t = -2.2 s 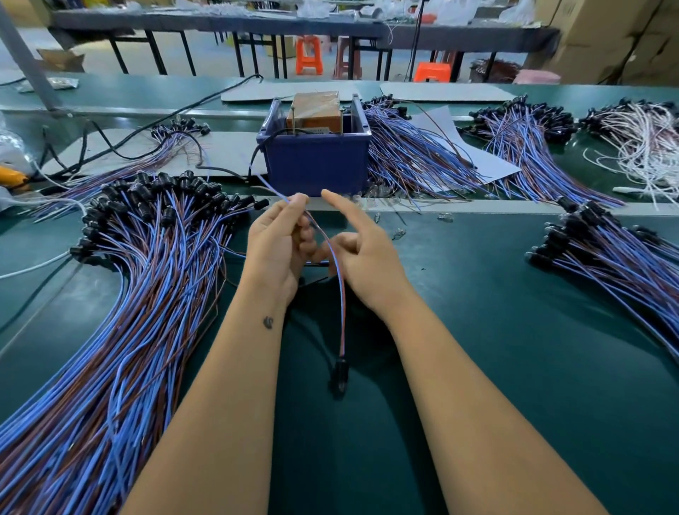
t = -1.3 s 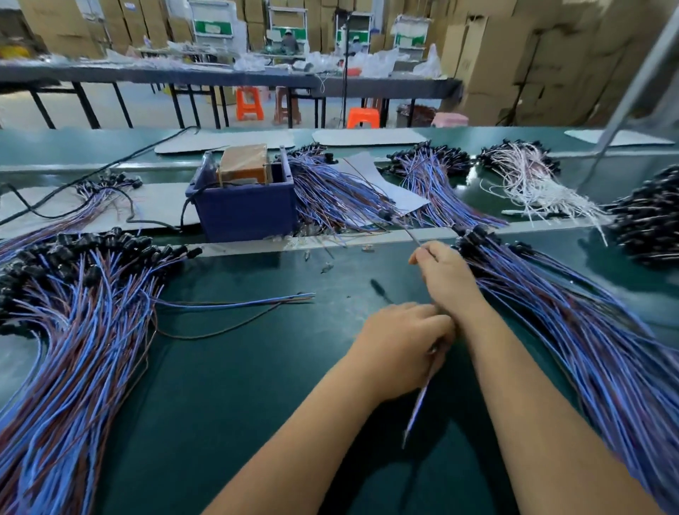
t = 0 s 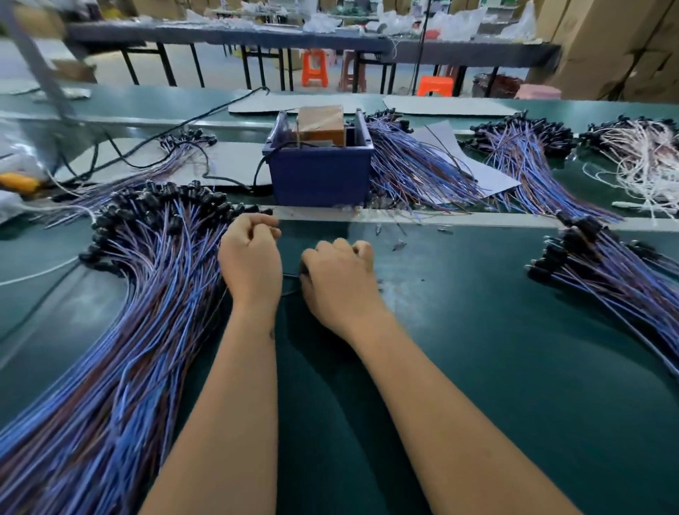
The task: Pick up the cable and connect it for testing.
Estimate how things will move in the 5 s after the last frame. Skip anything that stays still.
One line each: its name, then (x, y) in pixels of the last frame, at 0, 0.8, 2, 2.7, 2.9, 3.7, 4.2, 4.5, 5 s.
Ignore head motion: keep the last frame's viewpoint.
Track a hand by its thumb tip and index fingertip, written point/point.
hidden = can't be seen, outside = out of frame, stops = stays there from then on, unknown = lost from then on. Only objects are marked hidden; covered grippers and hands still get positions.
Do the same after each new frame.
blue and brown cable with bulb socket: (289, 276) (313, 242) (328, 270) (329, 240) (331, 241) (367, 243) (390, 251) (362, 272) (336, 280)
left hand: (258, 234)/(277, 225) (224, 235)/(237, 214) (255, 228)/(273, 205) (329, 238)/(336, 245) (331, 243)/(337, 253) (371, 251)/(387, 252) (364, 282)/(399, 285) (352, 235)/(374, 241) (333, 230)/(347, 236)
right hand: (304, 270)/(305, 265) (404, 251)/(400, 241) (356, 265)/(345, 255) (339, 262)/(350, 272) (336, 283)/(339, 277) (405, 213)/(376, 220) (414, 221)/(393, 220) (370, 224)/(351, 243) (366, 225)/(350, 252)

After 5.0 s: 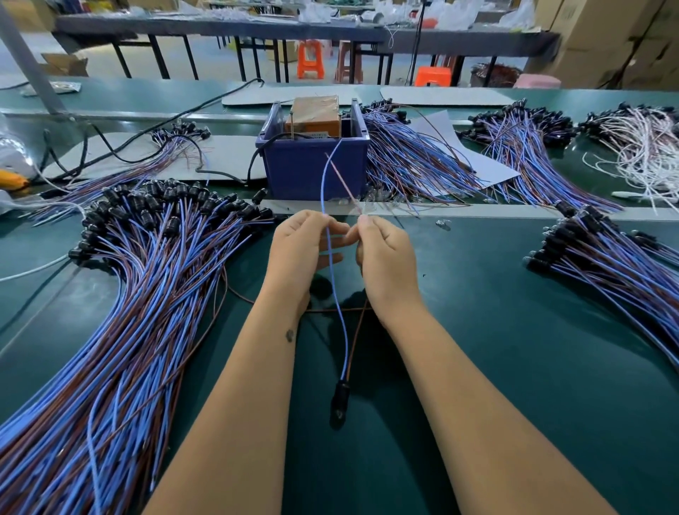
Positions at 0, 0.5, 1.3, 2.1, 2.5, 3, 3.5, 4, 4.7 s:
blue and brown cable with bulb socket: (333, 274) (310, 287) (293, 293) (295, 290) (296, 289) (324, 286) (336, 257) (399, 238) outside
left hand: (329, 223)/(344, 229) (299, 236)/(315, 228) (286, 223)/(303, 220) (288, 222)/(305, 215) (289, 221)/(307, 215) (334, 211)/(353, 231) (306, 209)/(310, 216) (389, 240)/(392, 243) (656, 375)/outside
right hand: (363, 218)/(346, 246) (381, 225)/(365, 231) (382, 220)/(367, 220) (380, 220)/(366, 219) (380, 220)/(367, 218) (342, 226)/(346, 223) (313, 253)/(309, 209) (452, 209)/(431, 211) (636, 221)/(636, 244)

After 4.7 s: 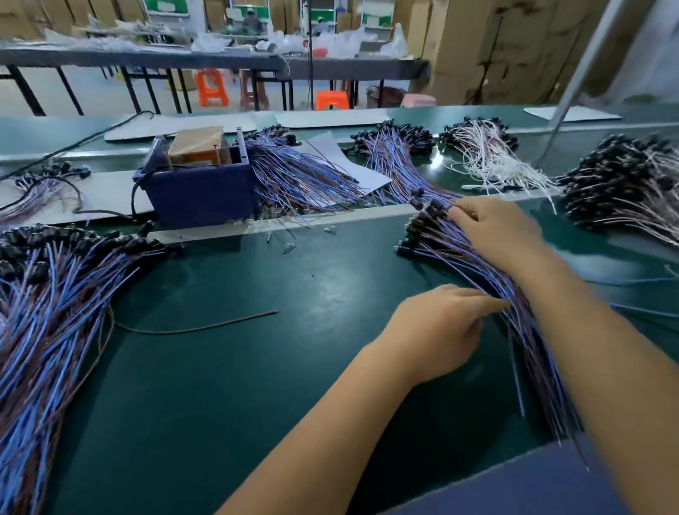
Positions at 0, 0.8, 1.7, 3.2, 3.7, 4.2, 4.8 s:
blue and brown cable with bulb socket: hidden hidden hidden (257, 266) (223, 293) (236, 289) (259, 294)
left hand: (469, 315)/(506, 293) (171, 264)/(193, 257) (147, 280)/(145, 269) (199, 233)/(218, 234) (204, 233)/(218, 230) (223, 241)/(234, 235) (191, 245)/(208, 235)
right hand: (452, 206)/(459, 223) (191, 326)/(200, 304) (196, 295)/(195, 295) (239, 241)/(234, 238) (207, 282)/(208, 279) (233, 237)/(216, 251) (238, 243)/(229, 248)

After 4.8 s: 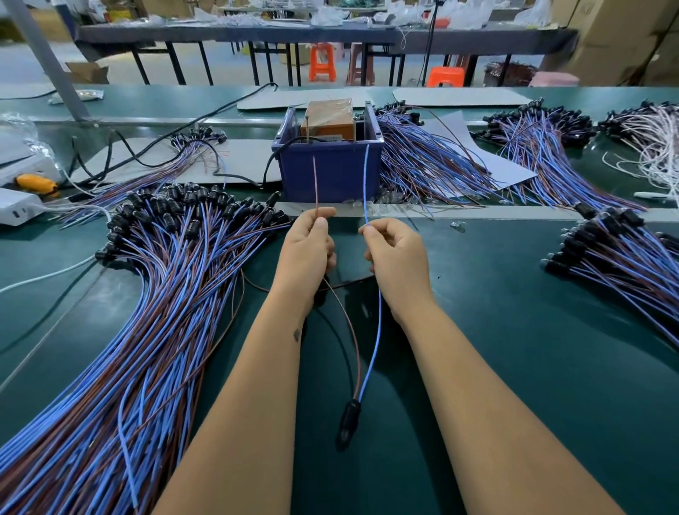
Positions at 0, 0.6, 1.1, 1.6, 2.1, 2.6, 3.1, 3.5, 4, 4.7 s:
blue and brown cable with bulb socket: (379, 287) (383, 290) (383, 289) (382, 289) (381, 288) (381, 287) (378, 288) (358, 274) (345, 270) (374, 205)
left hand: (318, 223)/(337, 215) (314, 219)/(326, 205) (309, 219)/(320, 207) (307, 218)/(317, 208) (304, 217)/(314, 206) (302, 218)/(311, 206) (309, 217)/(321, 207) (337, 212)/(352, 205) (307, 203)/(323, 208) (279, 206)/(293, 207)
right hand: (367, 229)/(359, 233) (374, 224)/(359, 217) (377, 225)/(364, 217) (376, 227)/(361, 218) (377, 225)/(364, 216) (378, 226)/(362, 217) (372, 222)/(358, 213) (351, 225)/(355, 225) (336, 254)/(338, 203) (430, 197)/(405, 194)

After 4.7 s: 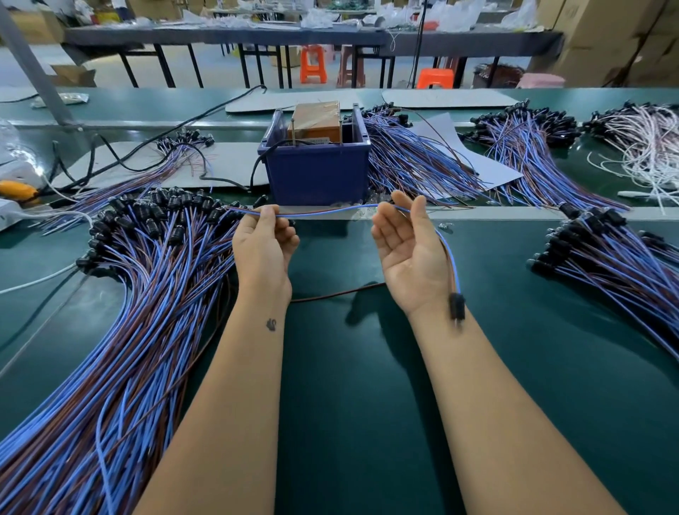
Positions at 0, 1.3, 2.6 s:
blue and brown cable with bulb socket: (361, 208) outside hidden
left hand: (265, 210)/(279, 211) (633, 415)/outside (261, 249)/(251, 223)
right hand: (416, 199)/(392, 196) (677, 251)/(673, 248) (309, 265)/(308, 267)

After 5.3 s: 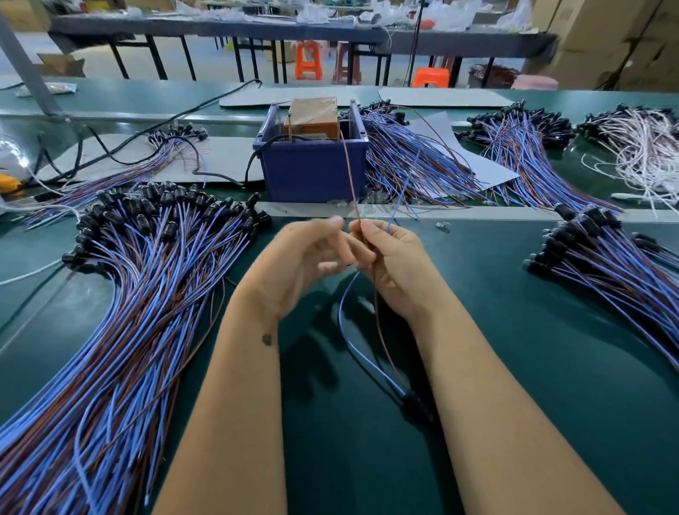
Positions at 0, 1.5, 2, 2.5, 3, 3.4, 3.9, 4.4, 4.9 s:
blue and brown cable with bulb socket: (369, 276) (341, 285) (340, 284) (337, 283) (334, 281) stops
left hand: (348, 222)/(352, 252) (304, 224)/(325, 223) (305, 225)/(316, 215) (298, 223)/(312, 217) (283, 223)/(300, 218) stops
right hand: (357, 224)/(351, 228) (369, 233)/(348, 221) (374, 230)/(358, 220) (373, 224)/(360, 212) stops

